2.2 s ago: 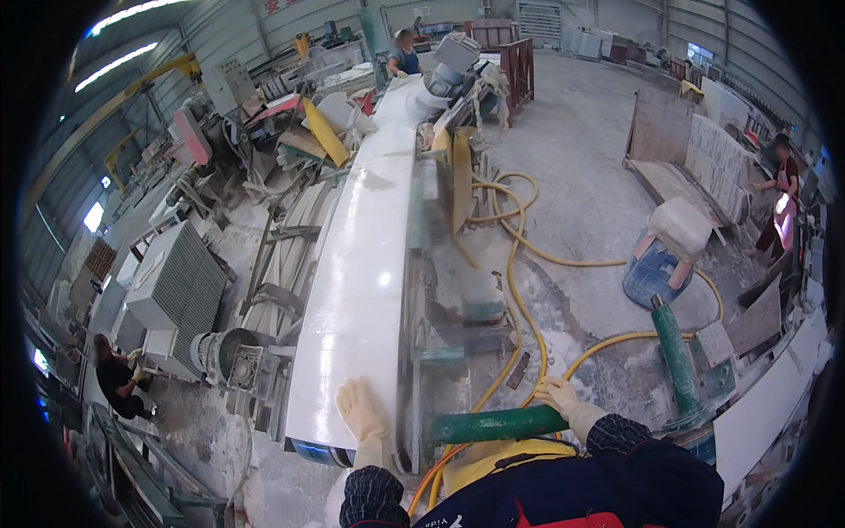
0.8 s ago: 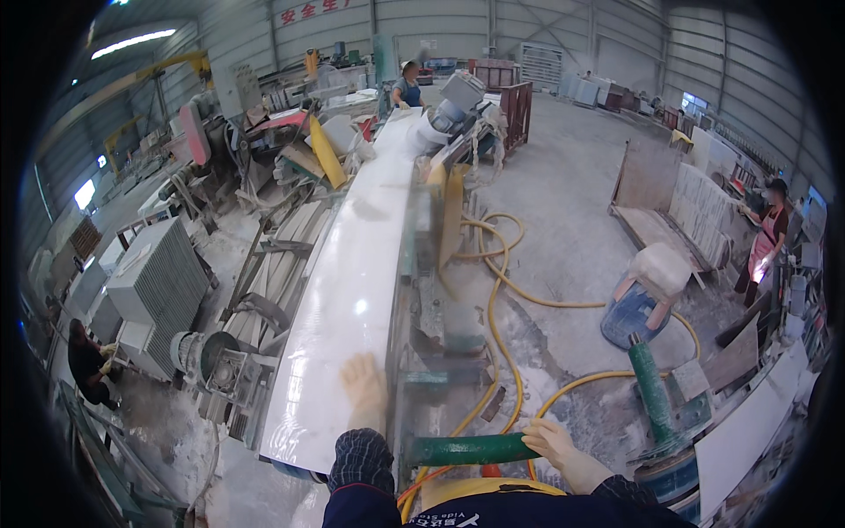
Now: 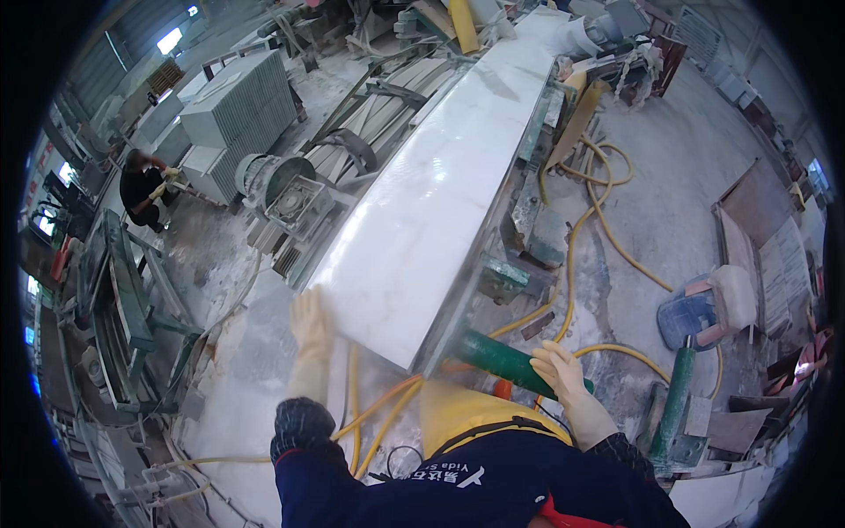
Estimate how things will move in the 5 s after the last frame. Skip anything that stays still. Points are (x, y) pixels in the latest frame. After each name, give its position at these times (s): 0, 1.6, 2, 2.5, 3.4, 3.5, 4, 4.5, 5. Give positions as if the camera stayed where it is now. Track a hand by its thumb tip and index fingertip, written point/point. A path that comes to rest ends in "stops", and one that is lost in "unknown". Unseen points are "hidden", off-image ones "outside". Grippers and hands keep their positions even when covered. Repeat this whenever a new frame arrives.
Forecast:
white square marble tile: (383, 290) (386, 284) (384, 289) (379, 300) (539, 355) (554, 365) (582, 415) (592, 439) (624, 460)
left hand: (334, 311)/(327, 293) (356, 335)/(354, 331) (358, 339)/(358, 334) (334, 340)/(350, 334) (492, 328)/(496, 326) (510, 333)/(513, 334) (557, 389)/(555, 392) (571, 425)/(568, 416) (593, 427)/(586, 415)
right hand: (552, 353)/(546, 344) (460, 281)/(456, 275) (472, 271)/(471, 263) (436, 296)/(433, 293) (566, 435)/(558, 419) (581, 443)/(581, 426) (611, 321)/(613, 299) (669, 398)/(690, 382) (692, 455)/(695, 445)

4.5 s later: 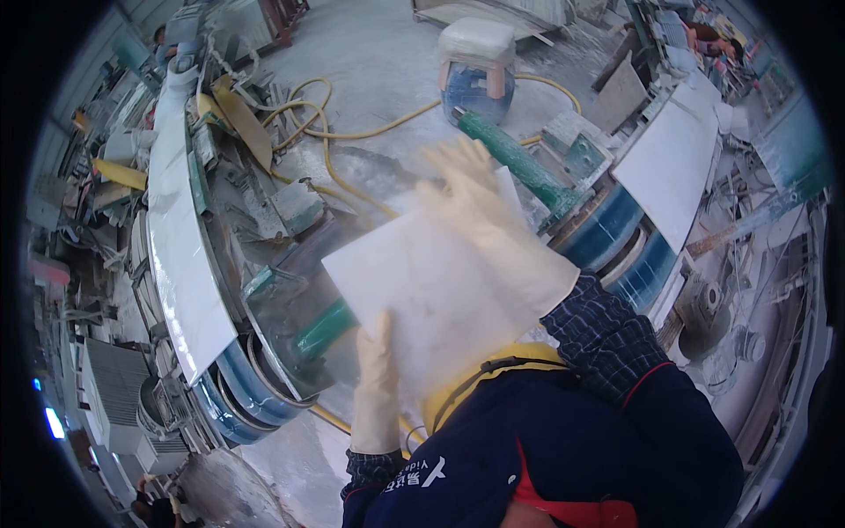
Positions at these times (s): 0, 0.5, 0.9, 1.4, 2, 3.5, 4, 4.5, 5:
white square marble tile: (429, 290) (501, 258) (504, 251) (513, 243) (583, 235) (655, 230) (663, 217) (660, 215) (663, 209)
left hand: (386, 312)/(391, 302) (404, 288)/(406, 282) (430, 253)/(435, 252) (450, 242)/(457, 242) (512, 219)/(513, 229) (545, 239)/(544, 248) (564, 224)/(557, 229) (562, 224)/(554, 230) (573, 221)/(564, 228)
right hand: (426, 185)/(430, 148) (550, 170)/(548, 159) (563, 180)/(594, 159) (586, 205)/(615, 186) (574, 335)/(560, 334) (606, 323)/(593, 318) (619, 303)/(609, 301) (619, 301)/(609, 300) (625, 299)/(615, 297)

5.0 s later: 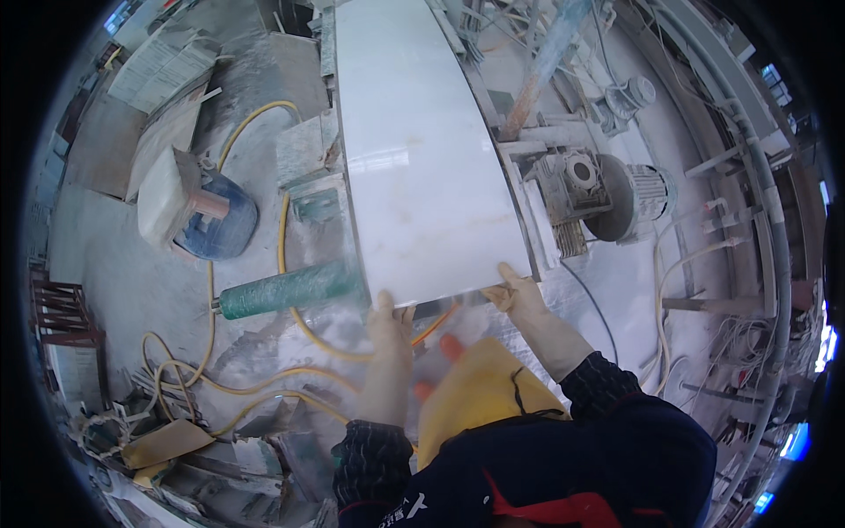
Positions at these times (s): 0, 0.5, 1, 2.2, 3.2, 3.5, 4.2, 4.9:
white square marble tile: (437, 222) (394, 171) stops
left hand: (382, 288)/(385, 290) (359, 382)/(366, 377) (324, 520)/(317, 514) outside outside outside outside outside
right hand: (501, 266)/(491, 268) (500, 283)/(486, 297) (434, 347)/(436, 344) (377, 340)/(379, 339) (361, 395)/(363, 388) (351, 397)/(353, 394) (356, 391)/(358, 388) (389, 363)/(390, 357)

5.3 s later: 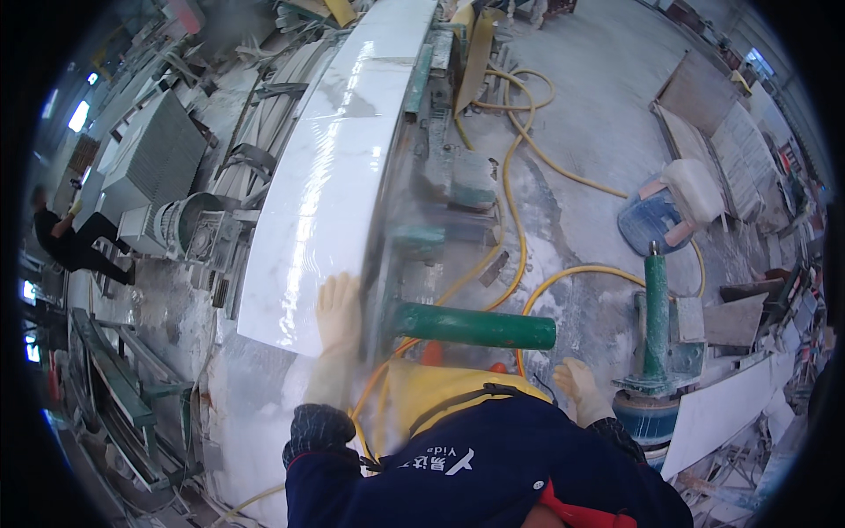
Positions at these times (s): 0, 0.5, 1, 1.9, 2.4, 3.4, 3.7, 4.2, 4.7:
white square marble tile: (305, 284) (305, 284) (305, 284) (305, 284) (304, 299) (636, 393) (644, 449) (649, 447) (659, 445)
left hand: (352, 298)/(354, 282) (320, 364)/(310, 344) (266, 281)/(250, 267) (263, 364)/(248, 351) (311, 352)/(321, 337) (578, 322)/(564, 322) (637, 386)/(619, 379) (627, 395)/(617, 393) (639, 395)/(633, 394)
right hand: (567, 360)/(564, 358) (558, 336)/(552, 336) (575, 341)/(571, 338) (396, 270)/(390, 265) (367, 267)/(373, 260) (601, 453)/(591, 438) (589, 487)/(583, 475) (583, 481)/(581, 467) (601, 480)/(598, 469)

